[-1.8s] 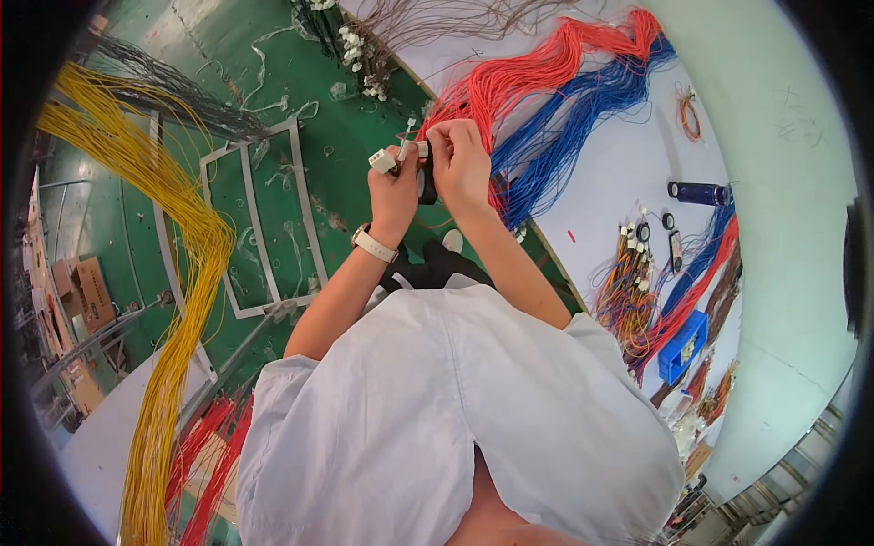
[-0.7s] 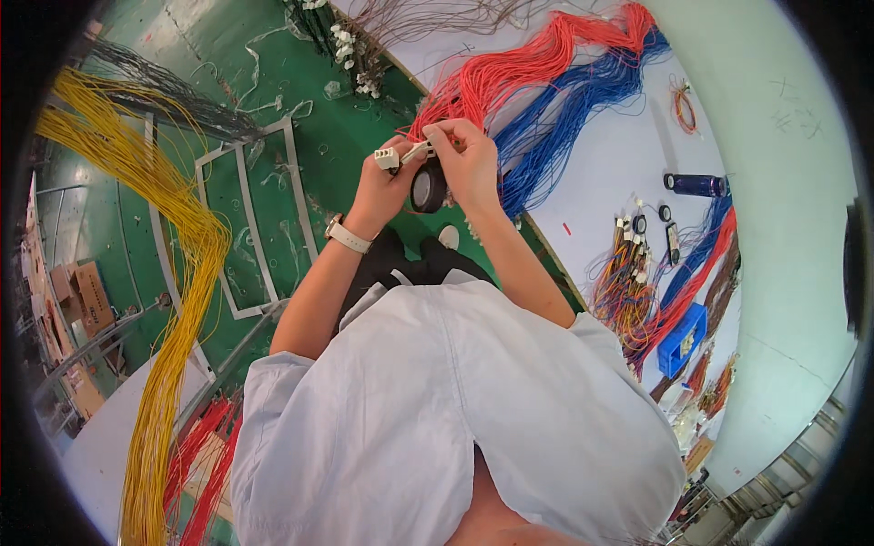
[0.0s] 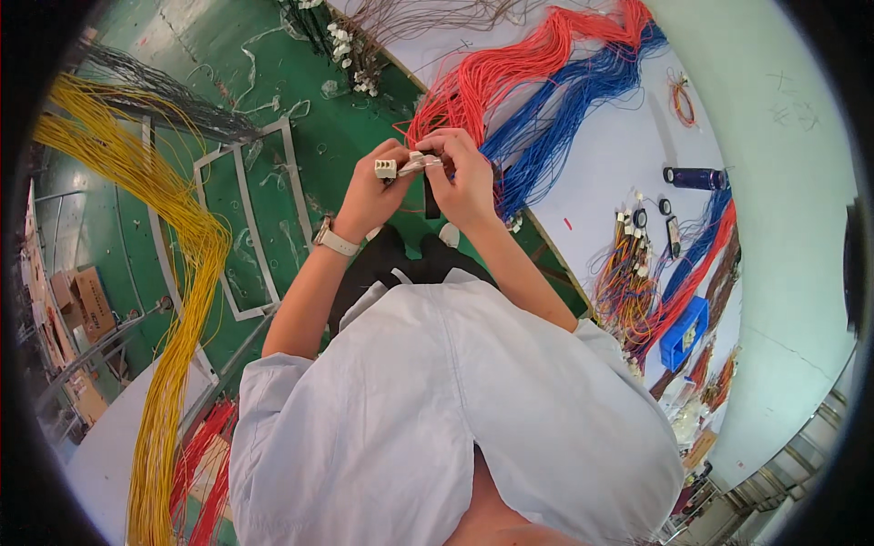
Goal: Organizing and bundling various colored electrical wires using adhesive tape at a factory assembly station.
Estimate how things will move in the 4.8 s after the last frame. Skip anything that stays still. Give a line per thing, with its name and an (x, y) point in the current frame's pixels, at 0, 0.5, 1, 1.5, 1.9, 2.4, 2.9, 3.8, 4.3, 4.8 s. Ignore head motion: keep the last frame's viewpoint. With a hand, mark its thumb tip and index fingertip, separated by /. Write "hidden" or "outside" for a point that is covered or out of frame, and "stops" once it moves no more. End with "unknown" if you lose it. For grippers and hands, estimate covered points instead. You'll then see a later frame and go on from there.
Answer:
black tape roll: (432, 199) (414, 189) (420, 201) (416, 194) (426, 192) (440, 170) (450, 183) (462, 207) (466, 211) (475, 214)
multicolored wire harness with white connectors: (408, 165) (408, 182) (412, 190) (399, 183) (406, 178) (414, 160) (420, 177) (434, 203) (441, 204) (443, 205)
left hand: (414, 168)/(416, 161) (407, 180)/(409, 168) (411, 180)/(416, 160) (398, 175)/(401, 161) (407, 180)/(403, 172) (418, 153)/(420, 166) (428, 177)/(427, 187) (426, 200)/(428, 188) (433, 205)/(442, 183) (441, 204)/(443, 194)
right hand: (431, 159)/(427, 149) (425, 155)/(417, 157) (421, 150)/(416, 154) (423, 158)/(410, 145) (419, 165)/(417, 161) (439, 175)/(444, 139) (443, 183)/(446, 158) (459, 197)/(451, 175) (461, 198)/(466, 174) (465, 202)/(465, 202)

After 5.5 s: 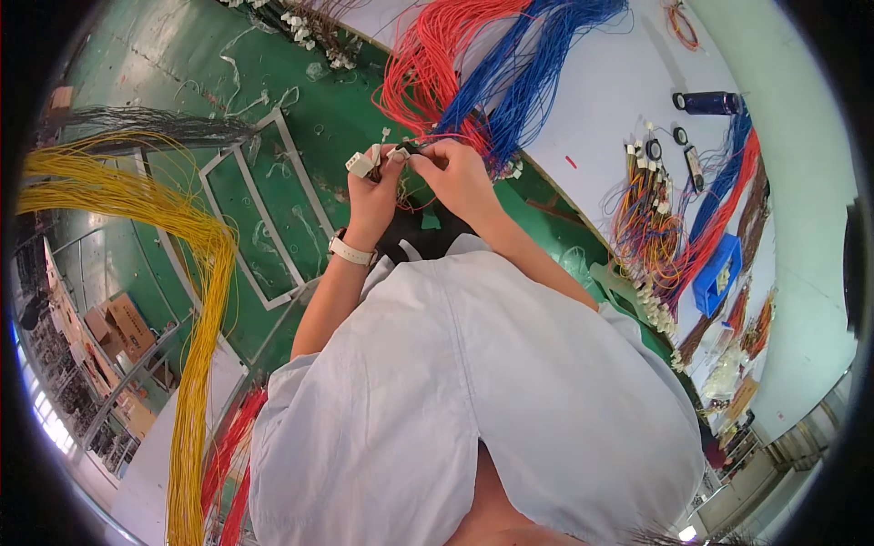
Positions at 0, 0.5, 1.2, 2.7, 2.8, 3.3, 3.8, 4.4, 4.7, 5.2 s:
black tape roll: (415, 150) (384, 160) (275, 162) (303, 125) (304, 124) (279, 139) (298, 120) (290, 140) (317, 163) (315, 117)
multicolored wire harness with white connectors: (392, 158) (364, 172) (282, 188) (270, 150) (270, 151) (268, 162) (282, 154) (263, 158) (286, 159) (302, 152)
left hand: (400, 156)/(401, 152) (361, 165)/(364, 177) (287, 189)/(291, 188) (256, 147)/(268, 152) (257, 148)/(268, 153) (273, 154)/(280, 161) (273, 154)/(280, 157) (268, 156)/(273, 165) (283, 163)/(279, 163) (293, 147)/(304, 158)
right hand: (414, 163)/(425, 163) (387, 165)/(387, 143) (279, 153)/(270, 169) (299, 136)/(286, 128) (301, 135)/(286, 125) (294, 114)/(275, 128) (300, 141)/(280, 104) (287, 108)/(263, 122) (296, 153)/(292, 146) (315, 135)/(298, 103)

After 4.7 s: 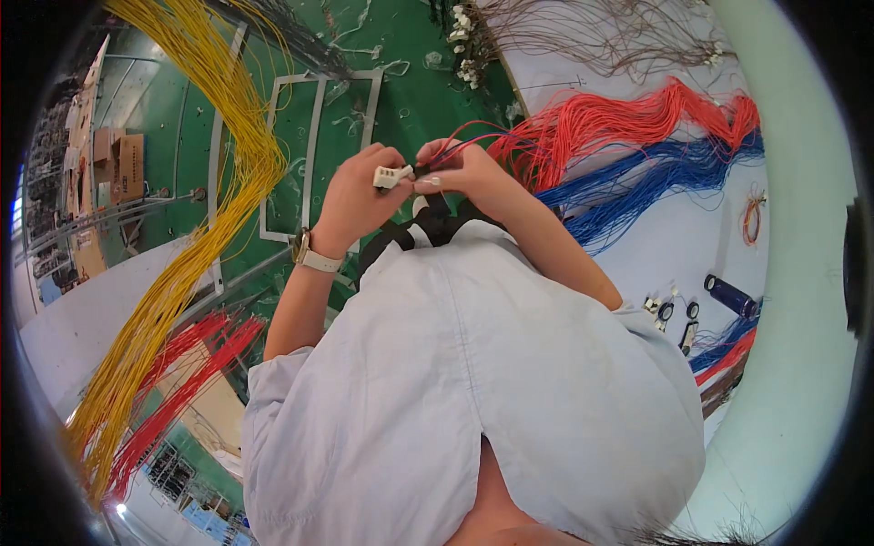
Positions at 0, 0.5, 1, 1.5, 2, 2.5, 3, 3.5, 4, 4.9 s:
black tape roll: (434, 195) (457, 153) (452, 176) (468, 155) (463, 175) (484, 181) (496, 176) (509, 197) (535, 364) (456, 298)
multicolored wire harness with white connectors: (411, 173) (427, 177) (417, 177) (425, 177) (427, 178) (442, 174) (450, 170) (500, 209) (520, 331) (450, 342)
left hand: (408, 177)/(404, 173) (422, 167)/(426, 183) (410, 166)/(416, 173) (419, 168)/(425, 178) (423, 168)/(432, 178) (438, 166)/(439, 188) (454, 184)/(455, 191) (498, 222)/(498, 222) (509, 317)/(538, 313) (449, 346)/(460, 354)
right hand: (424, 176)/(419, 161) (448, 170)/(449, 128) (444, 187)/(437, 178) (474, 163)/(440, 151) (466, 172)/(441, 155) (490, 185)/(479, 189) (487, 170)/(472, 161) (523, 217)/(517, 223) (551, 333)/(537, 335) (461, 328)/(446, 303)

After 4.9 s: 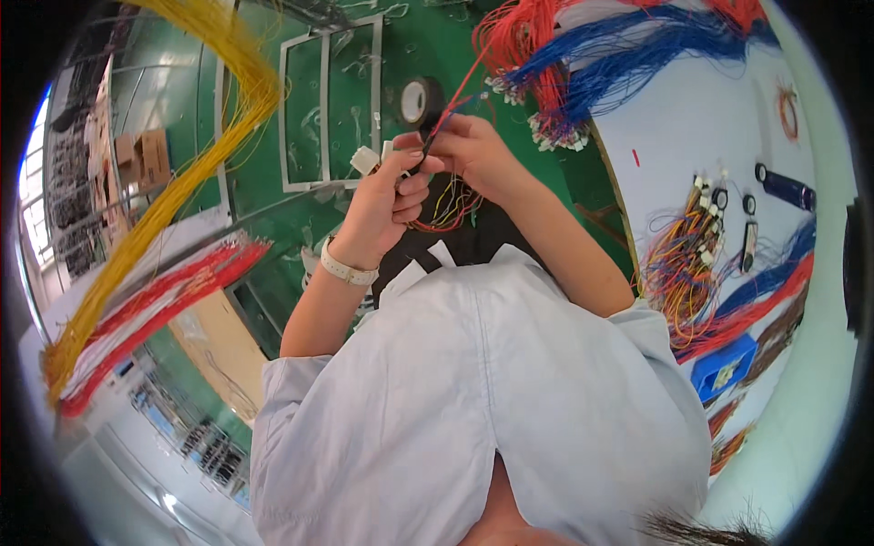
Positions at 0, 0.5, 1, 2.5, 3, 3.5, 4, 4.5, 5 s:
black tape roll: (422, 102) (442, 125) (400, 72) (405, 10) outside outside (442, 17) (461, 22) outside
multicolored wire harness with white connectors: (422, 157) (403, 145) (354, 80) (380, 12) (397, 19) (391, 21) (391, 27) (408, 15) (409, 10)
left hand: (416, 155)/(434, 169) (394, 139)/(415, 152) (341, 85)/(357, 102) (384, 15)/(390, 27) (390, 15)/(399, 28) (372, 32)/(378, 45) (367, 35)/(373, 48) (408, 8)/(405, 25) (402, 1)/(416, 16)
right hand: (433, 136)/(415, 118) (457, 127)/(423, 115) (419, 25)/(396, 50) (420, 12)/outside outside (425, 14)/outside outside (445, 0)/outside (426, 5)/outside

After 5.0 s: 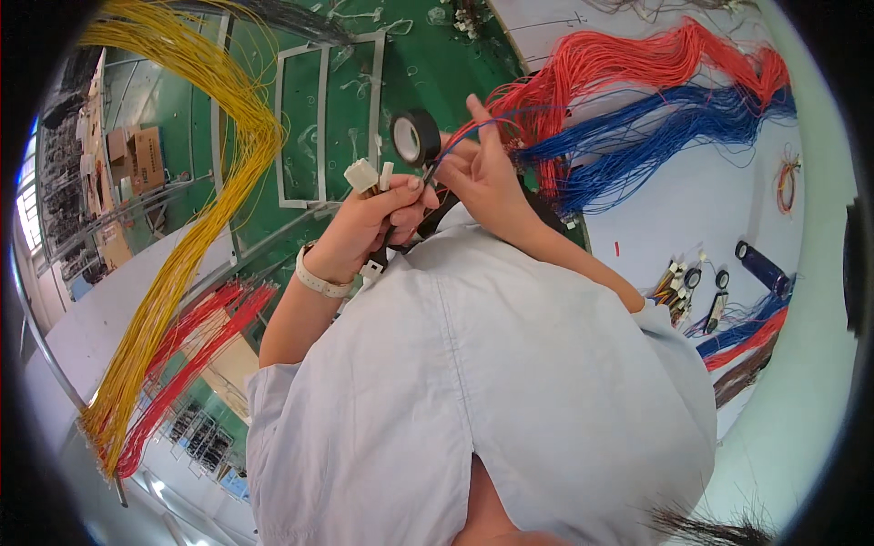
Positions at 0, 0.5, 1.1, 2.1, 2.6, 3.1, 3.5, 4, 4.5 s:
black tape roll: (415, 138) (464, 206) (483, 169) (475, 167) (453, 154) (488, 195) (493, 151) (508, 144) (595, 185)
multicolored wire harness with white connectors: (423, 183) (418, 199) (427, 193) (447, 171) (445, 190) (443, 191) (449, 171) (450, 151) (470, 141)
left hand: (417, 180)/(432, 205) (406, 196)/(419, 214) (413, 200)/(422, 219) (446, 166)/(451, 189) (437, 195)/(443, 221) (429, 191)/(437, 218) (433, 171)/(435, 195) (433, 153)/(436, 178) (469, 144)/(466, 171)
right hand: (441, 174)/(473, 104) (449, 189)/(440, 117) (485, 161)/(454, 103) (504, 181)/(516, 138) (453, 189)/(440, 133) (499, 148)/(469, 150) (483, 174)/(457, 134) (524, 93)/(479, 102) (485, 142)/(474, 143)

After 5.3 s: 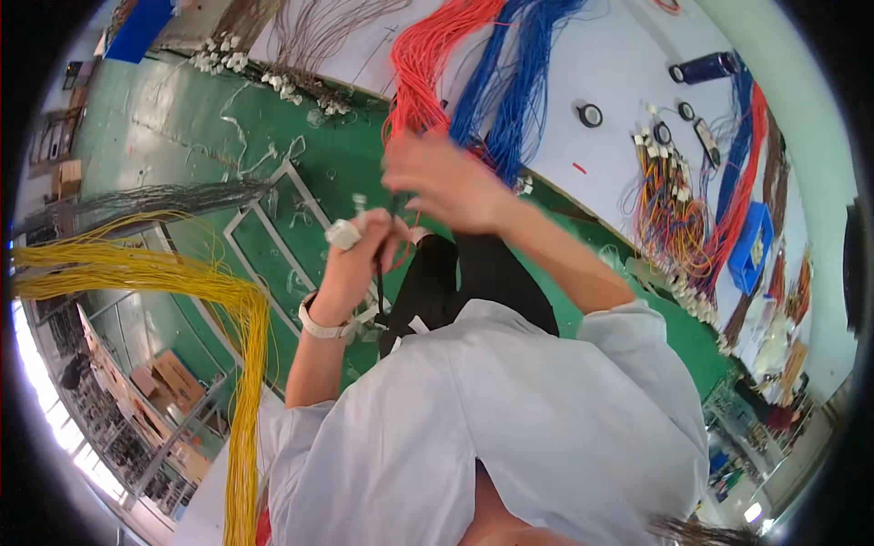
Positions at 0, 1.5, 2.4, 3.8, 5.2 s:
multicolored wire harness with white connectors: (388, 225) (428, 503) (529, 437) (449, 394) (276, 316)
left hand: (376, 216)/(397, 243) outside (525, 449)/(528, 440) (409, 424)/(433, 405) unknown
right hand: (427, 186)/(412, 156) (329, 326)/(326, 326) (491, 342)/(478, 344) (457, 394)/(445, 367) (251, 336)/(230, 281)

